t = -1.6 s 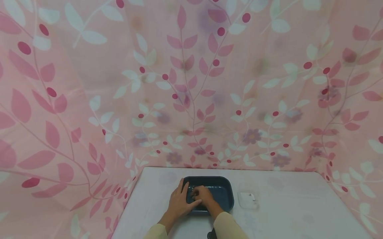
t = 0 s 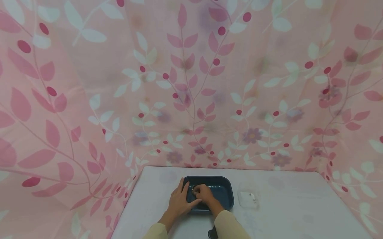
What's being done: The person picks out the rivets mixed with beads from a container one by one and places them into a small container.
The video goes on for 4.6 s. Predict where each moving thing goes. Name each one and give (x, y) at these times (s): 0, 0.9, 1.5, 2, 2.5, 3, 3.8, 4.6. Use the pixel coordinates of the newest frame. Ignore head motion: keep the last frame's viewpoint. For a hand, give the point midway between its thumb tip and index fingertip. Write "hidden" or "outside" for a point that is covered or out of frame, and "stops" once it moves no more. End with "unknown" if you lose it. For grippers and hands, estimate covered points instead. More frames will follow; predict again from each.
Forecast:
small metal rivet: (194, 191) (193, 191) (196, 190) (201, 183) (207, 180) (222, 178) (240, 182) (245, 186)
right hand: (193, 194) (192, 195) (195, 192) (200, 183) (206, 179) (222, 177) (241, 181) (246, 184)

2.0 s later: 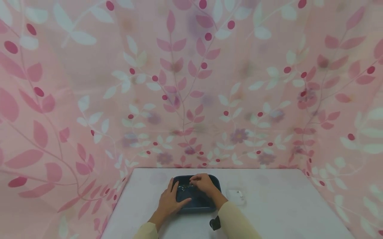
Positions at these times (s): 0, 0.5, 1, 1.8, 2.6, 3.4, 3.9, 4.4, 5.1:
small metal rivet: (191, 182) (197, 179) (211, 176) (228, 180) (233, 183) stops
right hand: (190, 182) (195, 178) (211, 176) (229, 179) (234, 181) stops

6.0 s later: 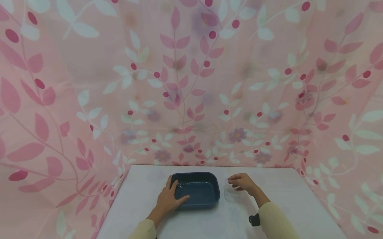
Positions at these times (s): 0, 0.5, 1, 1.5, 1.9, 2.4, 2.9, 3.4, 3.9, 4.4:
right hand: (228, 182) (226, 183) (225, 182) (225, 168) (222, 165) (215, 167) (213, 168) (213, 171) (210, 173) (204, 177)

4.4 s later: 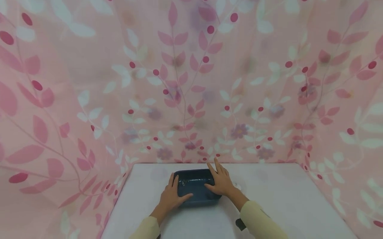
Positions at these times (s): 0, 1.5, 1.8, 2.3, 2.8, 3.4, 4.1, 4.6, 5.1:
right hand: (205, 175) (184, 185) (181, 186) (182, 185) (183, 187) (184, 189) (186, 188) (189, 190) (189, 191)

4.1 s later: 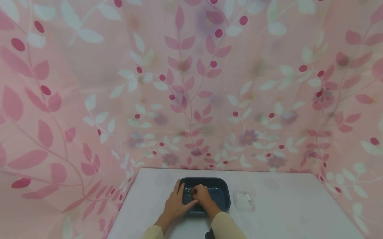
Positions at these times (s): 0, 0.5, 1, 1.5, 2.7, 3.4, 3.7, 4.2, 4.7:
small metal rivet: hidden hidden (197, 196) (197, 195) (211, 182) (227, 179) (231, 182) (237, 185) (238, 187)
right hand: (191, 195) (195, 198) (195, 199) (195, 197) (209, 182) (226, 180) (230, 182) (236, 185) (238, 187)

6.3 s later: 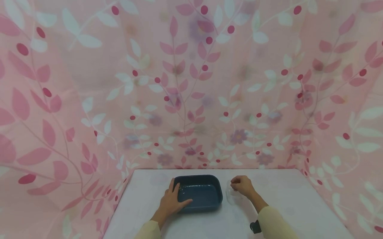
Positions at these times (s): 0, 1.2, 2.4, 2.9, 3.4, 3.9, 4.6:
right hand: (231, 185) (229, 186) (228, 188) (227, 179) (216, 171) (213, 171) (207, 174)

